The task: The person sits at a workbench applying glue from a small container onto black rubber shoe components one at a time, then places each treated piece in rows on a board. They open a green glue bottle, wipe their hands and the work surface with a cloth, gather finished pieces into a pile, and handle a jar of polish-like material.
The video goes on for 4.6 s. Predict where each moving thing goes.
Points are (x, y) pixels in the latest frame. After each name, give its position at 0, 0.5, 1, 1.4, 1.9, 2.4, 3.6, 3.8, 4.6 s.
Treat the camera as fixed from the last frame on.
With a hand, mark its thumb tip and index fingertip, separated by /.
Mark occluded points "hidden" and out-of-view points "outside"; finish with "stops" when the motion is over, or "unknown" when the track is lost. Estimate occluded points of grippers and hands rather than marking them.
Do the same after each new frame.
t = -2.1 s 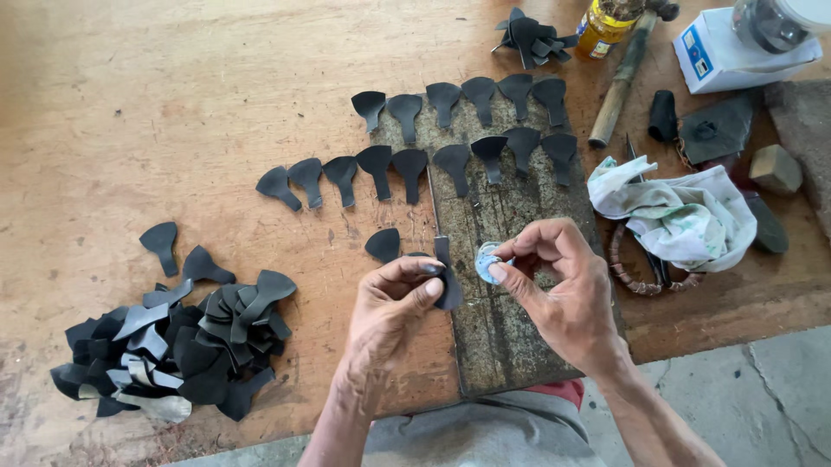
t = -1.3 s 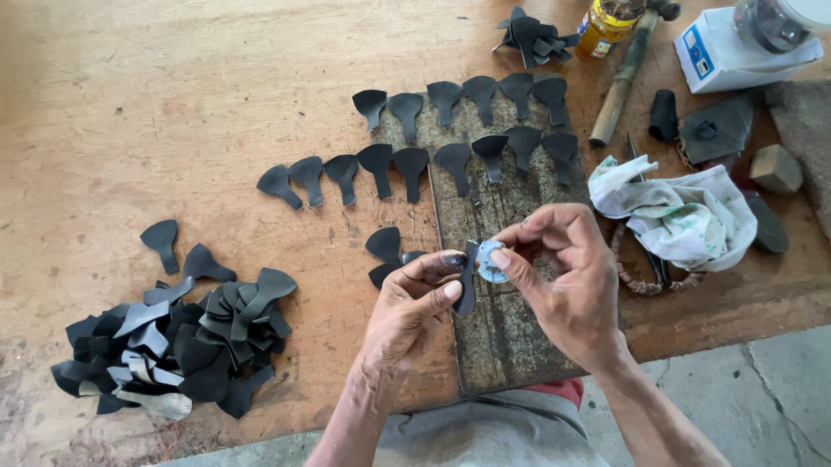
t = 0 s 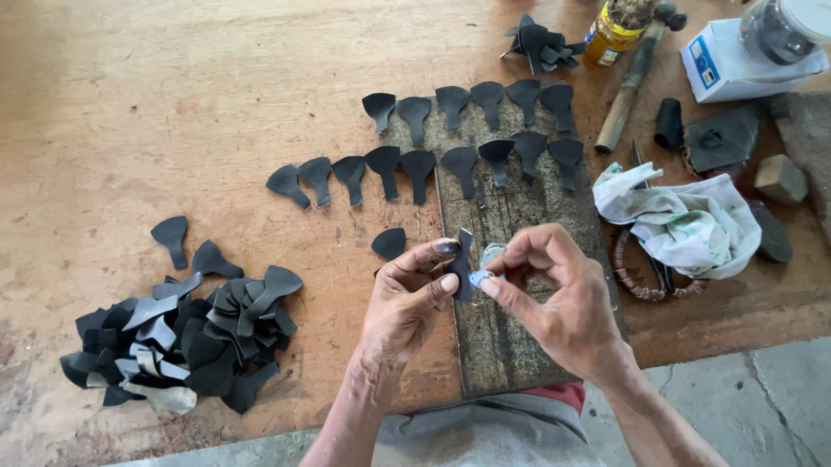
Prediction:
small blue sponge applicator: (479, 278) (479, 285) (479, 270) (481, 262) (475, 259) (468, 282) (482, 258) (480, 269) (488, 262)
black fan-shaped rubber piece: (462, 266) (453, 260) (456, 276) (458, 271) (455, 256) (451, 250) (465, 258) (464, 256) (465, 251)
left hand: (448, 281)/(448, 248) (447, 270)/(439, 235) (452, 279)/(440, 226) (452, 271)/(449, 225) (451, 256)/(445, 223) (444, 251)/(435, 222) (456, 256)/(459, 238) (454, 256)/(456, 237) (456, 249)/(456, 231)
right hand: (488, 286)/(508, 259) (488, 292)/(510, 267) (489, 276)/(514, 248) (493, 269)/(525, 230) (491, 267)/(519, 236) (477, 290)/(506, 261) (492, 265)/(520, 239) (488, 279)/(515, 253) (497, 272)/(520, 248)

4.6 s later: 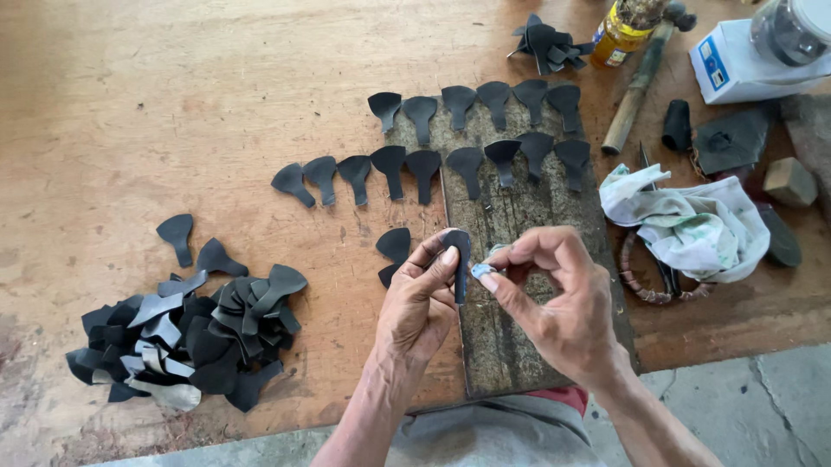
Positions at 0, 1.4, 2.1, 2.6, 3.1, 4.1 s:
small blue sponge applicator: (480, 270) (502, 274) (522, 235) (499, 246) (499, 257) (500, 247)
black fan-shaped rubber piece: (460, 256) (375, 172) (353, 116) stops
black fan-shaped rubber piece: hidden (437, 290) (437, 290) (437, 290) (419, 295) (468, 276)
left hand: (450, 255)/(451, 236) (363, 174)/(351, 150) (338, 97)/(327, 66) (436, 259)/(440, 245) (421, 297)/(416, 277) (460, 282)/(461, 256)
right hand: (489, 280)/(514, 257) (512, 280)/(526, 259) (530, 242)/(544, 223) (502, 255)/(512, 236) (503, 263)/(515, 244) (506, 252)/(528, 225)

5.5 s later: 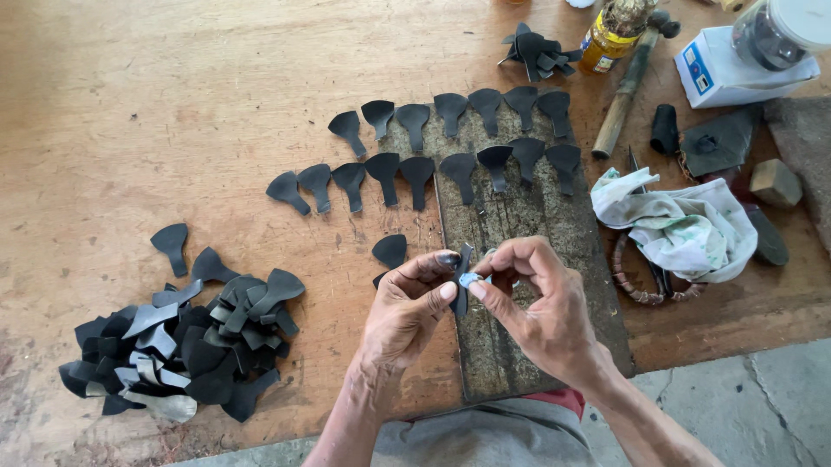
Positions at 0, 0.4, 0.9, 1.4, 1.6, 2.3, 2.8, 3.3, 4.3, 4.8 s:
small blue sponge applicator: (469, 279) (470, 284) (475, 294) (478, 275) (469, 289) (476, 294) (472, 292) (482, 274) (474, 279) (479, 268)
black fan-shaped rubber piece: (461, 282) (461, 281) (458, 279) (459, 271) (455, 263) (453, 273) (453, 268) (453, 260) (462, 264) (461, 262)
left hand: (448, 287)/(450, 258) (446, 286)/(448, 257) (445, 285)/(448, 258) (447, 278)/(447, 249) (445, 271)/(442, 244) (451, 274)/(443, 230) (448, 268)/(438, 231) (448, 261)/(434, 232) (456, 262)/(456, 238) (453, 261)/(459, 242)
right hand: (477, 287)/(497, 267) (481, 290)/(499, 269) (485, 299)/(502, 278) (487, 283)/(507, 263) (476, 293)/(494, 273) (488, 293)/(507, 273) (481, 293)/(501, 270) (490, 285)/(514, 264) (486, 282)/(510, 263) (488, 278)/(514, 255)

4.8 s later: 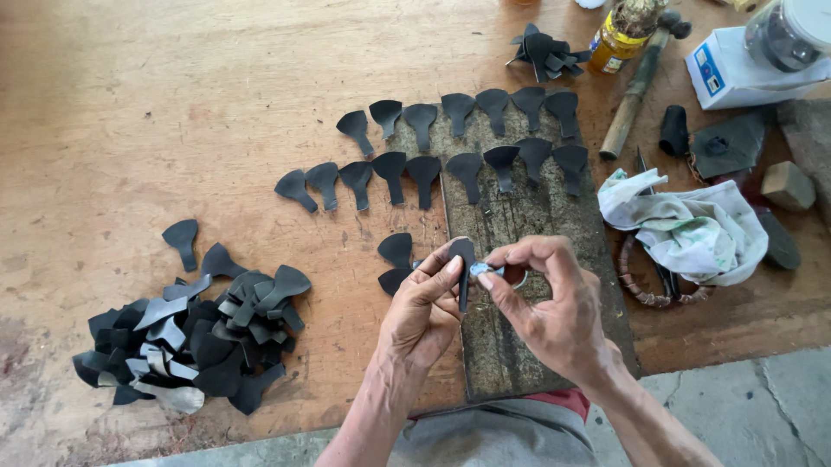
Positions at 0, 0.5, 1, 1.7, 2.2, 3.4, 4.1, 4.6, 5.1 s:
small blue sponge applicator: (479, 270) (479, 264) (482, 279) (478, 302) (486, 272) (489, 260) (495, 267) (503, 259) (485, 250)
black fan-shaped rubber piece: (462, 263) (464, 261) (458, 258) (453, 255) (317, 119) (315, 130) stops
black fan-shaped rubber piece: hidden hidden hidden hidden (423, 264) (411, 285) (403, 291) (454, 284) (470, 282)
left hand: (455, 262)/(461, 243) (452, 260)/(461, 244) (449, 256)/(454, 236) (442, 254)/(432, 236) (312, 124)/(304, 101) (415, 292)/(414, 272) (423, 315)/(404, 279) (442, 289)/(445, 264) (460, 287)/(463, 260)
right hand: (488, 279)/(515, 257) (492, 277)/(518, 259) (489, 289)/(509, 271) (488, 311)/(504, 285) (498, 274)/(512, 255) (494, 269)/(505, 252) (495, 271)/(509, 257) (507, 264)/(532, 241) (494, 257)/(521, 231)

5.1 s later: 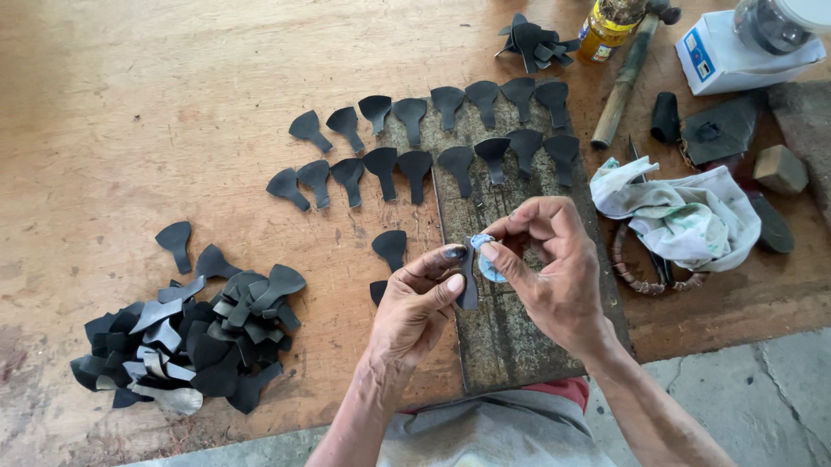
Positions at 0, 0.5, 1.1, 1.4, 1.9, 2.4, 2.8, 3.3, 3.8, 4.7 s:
small blue sponge applicator: (480, 241) (475, 247) (473, 271) (481, 273) (477, 286) (481, 281) (470, 281) (462, 281) (471, 270) (470, 269)
black fan-shaped rubber piece: (467, 275) (465, 272) (464, 270) (460, 266) (455, 263) (459, 285) (454, 276) (451, 259) (458, 263) (460, 259)
left hand: (457, 280)/(460, 253) (453, 279)/(458, 248) (453, 283)/(455, 249) (451, 277)/(451, 243) (445, 275)/(434, 233) (450, 280)/(447, 228) (445, 271)/(440, 226) (438, 256)/(432, 227) (447, 263)/(449, 242) (450, 259)/(448, 233)
right hand: (490, 248)/(516, 222) (485, 258)/(513, 229) (484, 273)/(505, 248) (489, 282)/(512, 259) (487, 295)/(509, 269) (489, 283)/(508, 256) (481, 292)/(503, 266) (472, 291)/(498, 266) (487, 272)/(509, 246) (485, 272)/(507, 248)

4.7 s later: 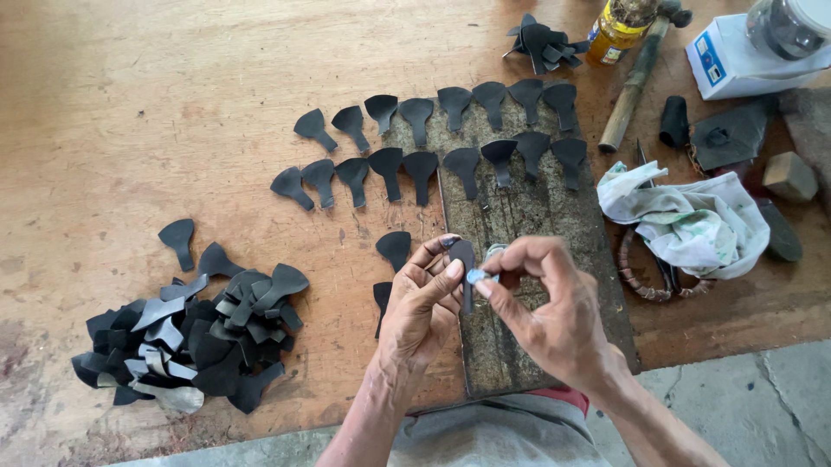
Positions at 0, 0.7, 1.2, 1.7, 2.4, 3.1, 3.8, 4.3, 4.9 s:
small blue sponge applicator: (475, 276) (470, 292) (471, 300) (459, 264) (489, 252) (493, 260) (496, 252) (476, 268) (491, 251)
black fan-shaped rubber piece: (464, 265) (455, 257) (401, 270) (273, 122) (275, 135) stops
black fan-shaped rubber piece: (395, 249) (395, 249) (395, 249) (395, 249) (392, 245) (387, 261) (451, 274) (462, 275) (466, 279)
left hand: (454, 265)/(452, 238) (445, 260)/(440, 233) (386, 270)/(385, 252) (258, 117)/(245, 98) (360, 249)/(380, 199) (388, 259)/(386, 232) (436, 286)/(441, 259) (449, 287)/(453, 257) (454, 288)/(456, 260)
right hand: (490, 280)/(514, 257) (481, 296)/(500, 276) (483, 303)/(497, 278) (470, 263)/(480, 242) (500, 263)/(507, 238) (496, 268)/(503, 252) (502, 257)/(528, 232) (488, 267)/(517, 234) (498, 262)/(532, 228)

